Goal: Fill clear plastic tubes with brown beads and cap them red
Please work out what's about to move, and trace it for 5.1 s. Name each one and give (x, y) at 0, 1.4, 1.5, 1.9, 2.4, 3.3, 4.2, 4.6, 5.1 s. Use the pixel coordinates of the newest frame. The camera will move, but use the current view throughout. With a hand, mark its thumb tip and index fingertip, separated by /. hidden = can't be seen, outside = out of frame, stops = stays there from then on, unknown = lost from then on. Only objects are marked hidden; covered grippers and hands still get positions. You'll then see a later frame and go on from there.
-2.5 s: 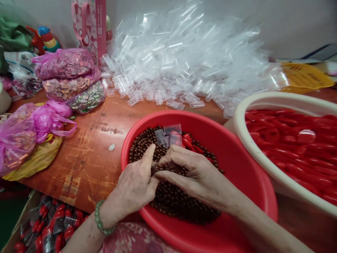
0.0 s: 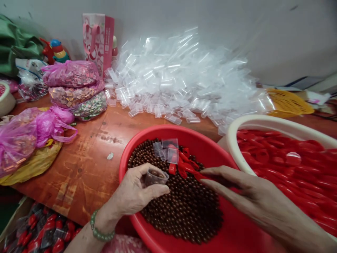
clear plastic tube: (155, 177) (153, 177) (152, 187) (156, 185) (153, 187) (152, 182) (153, 181) (155, 181) (158, 185)
red plastic cap: hidden (185, 173) (186, 172) (175, 174) (179, 174) (157, 174) (154, 171) (155, 173) (159, 176)
left hand: (172, 190)/(166, 182) (173, 191)/(175, 182) (177, 203)/(180, 197) (178, 196)/(168, 195) (178, 197)/(160, 196) (184, 208)/(168, 197) (183, 199)/(161, 197) (176, 202)/(167, 199) (176, 203)/(164, 202)
right hand: (201, 181)/(197, 177) (186, 178)/(189, 172) (188, 176)/(192, 170) (175, 179)/(175, 168) (177, 179)/(182, 168) (160, 179)/(159, 174) (157, 177)/(154, 173) (157, 177)/(156, 175) (160, 183)/(157, 178)

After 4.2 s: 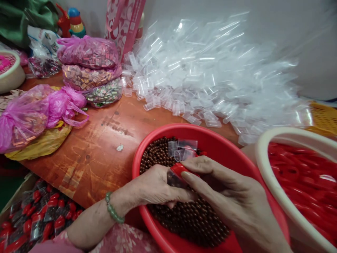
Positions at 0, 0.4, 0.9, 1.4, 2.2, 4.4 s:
clear plastic tube: (176, 180) (176, 181) (179, 184) (181, 190) (175, 179) hidden
red plastic cap: (180, 170) (182, 173) (185, 177) (188, 183) (179, 172) hidden
left hand: (218, 207)/(184, 198) (203, 206)/(191, 201) (201, 207)/(185, 204) (201, 216)/(182, 208) (217, 207)/(188, 195) (99, 196)/(107, 185)
right hand: (182, 176)/(180, 173) (184, 177)/(183, 175) (186, 184)/(184, 179) (187, 186)/(187, 183) (164, 189)/(177, 162) (187, 157)/(185, 150)

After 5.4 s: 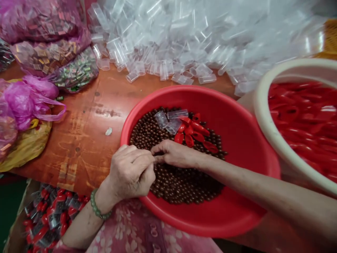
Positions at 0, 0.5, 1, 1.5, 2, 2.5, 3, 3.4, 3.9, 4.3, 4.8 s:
clear plastic tube: (170, 151) (165, 172) (174, 165) (167, 160) (172, 159) (172, 149) (164, 151) (162, 146) (162, 145) (165, 156) (158, 148)
left hand: (150, 163)/(156, 165) (162, 185)/(164, 157) (179, 171)/(190, 162) (172, 164)/(175, 159) (172, 165)/(179, 161) (175, 158)/(181, 152) (177, 162)/(183, 158) (173, 155)/(179, 151) (173, 154)/(176, 146) (181, 163)/(182, 153) (185, 158)/(173, 144)
right hand: (148, 161)/(149, 165) (157, 165)/(154, 167) (159, 160)/(154, 163) (184, 165)/(172, 148) (182, 176)/(167, 153) (182, 167)/(173, 139) (211, 130)/(201, 112) (184, 123)/(176, 124) (178, 141)/(172, 138) (181, 125)/(178, 129) (212, 123)/(199, 117)

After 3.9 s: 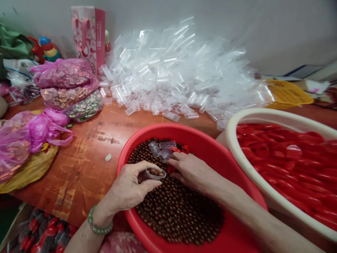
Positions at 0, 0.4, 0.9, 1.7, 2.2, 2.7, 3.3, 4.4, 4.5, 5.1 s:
clear plastic tube: (153, 174) (154, 184) (148, 177) (149, 178) (146, 172) (149, 177) (159, 185) (162, 184) (163, 186) (157, 186)
red plastic cap: hidden hidden (178, 174) (173, 190) (174, 190) (186, 176) (185, 175) (188, 175) (179, 176) (163, 176)
left hand: (162, 184)/(165, 176) (166, 192)/(168, 184) (169, 188)/(161, 175) (180, 200)/(160, 179) (163, 182)/(160, 174) (159, 186)/(165, 171) (169, 199)/(179, 185) (169, 192)/(178, 183) (171, 191)/(178, 183) (173, 195)/(181, 188)
right hand: (174, 171)/(168, 167) (172, 156)/(171, 160) (186, 160)/(179, 154) (178, 195)/(164, 186) (172, 197)/(169, 192) (182, 177)/(187, 172) (185, 177)/(189, 172) (191, 182)/(190, 175) (183, 184)/(182, 177) (165, 180)/(163, 177)

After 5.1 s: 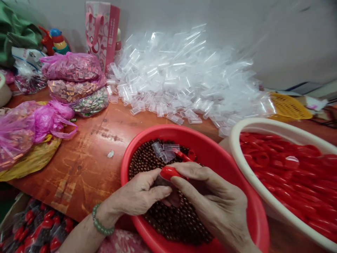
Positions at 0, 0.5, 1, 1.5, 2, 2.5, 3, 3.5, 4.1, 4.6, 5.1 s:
clear plastic tube: (165, 183) (159, 179) (156, 179) (125, 210) (90, 246) hidden hidden hidden hidden hidden hidden
red plastic cap: (172, 173) (162, 168) (159, 170) (122, 199) (83, 230) hidden hidden hidden hidden hidden hidden
clear plastic tube: (157, 149) (157, 149) (157, 149) (157, 149) (157, 149) (157, 147) (151, 156) (158, 187) (181, 209) (181, 206) (172, 193)
left hand: (183, 191)/(188, 186) (169, 181)/(170, 190) (165, 180)/(165, 192) (161, 166)/(168, 180) (85, 208)/(93, 233) unknown
right hand: (173, 177)/(172, 173) (154, 184)/(158, 163) (150, 185)/(156, 169) (162, 195)/(157, 176) (146, 222)/(127, 205) (157, 153)/(157, 148) (148, 158)/(150, 155) (155, 195)/(158, 193) (166, 197)/(168, 204) (169, 193)/(169, 202) (181, 196)/(168, 181)

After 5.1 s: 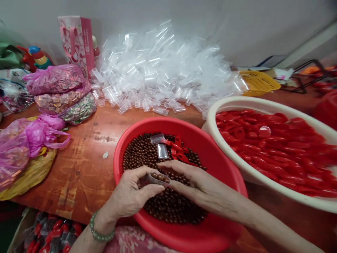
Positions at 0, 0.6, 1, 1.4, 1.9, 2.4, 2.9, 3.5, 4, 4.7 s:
clear plastic tube: (156, 180) (158, 182) (156, 178) (157, 183) (156, 182) (165, 185) (153, 180) (147, 179) stops
red plastic cap: hidden hidden hidden hidden hidden hidden (172, 170) (167, 175) (166, 177) (164, 179)
left hand: (163, 189)/(167, 183) (163, 192)/(166, 186) (160, 191)/(163, 189) (161, 193)/(164, 190) (166, 190)/(170, 186) (170, 193)/(176, 188) (167, 183)/(162, 179) (163, 180)/(160, 174) (164, 183)/(162, 175) (165, 186)/(162, 173)
right hand: (166, 181)/(156, 171) (162, 189)/(159, 185) (159, 186)/(172, 187) (159, 190)/(173, 194) (184, 175)/(189, 178) (176, 163)/(175, 162) (182, 169)/(175, 168) (177, 178)/(173, 171) unknown

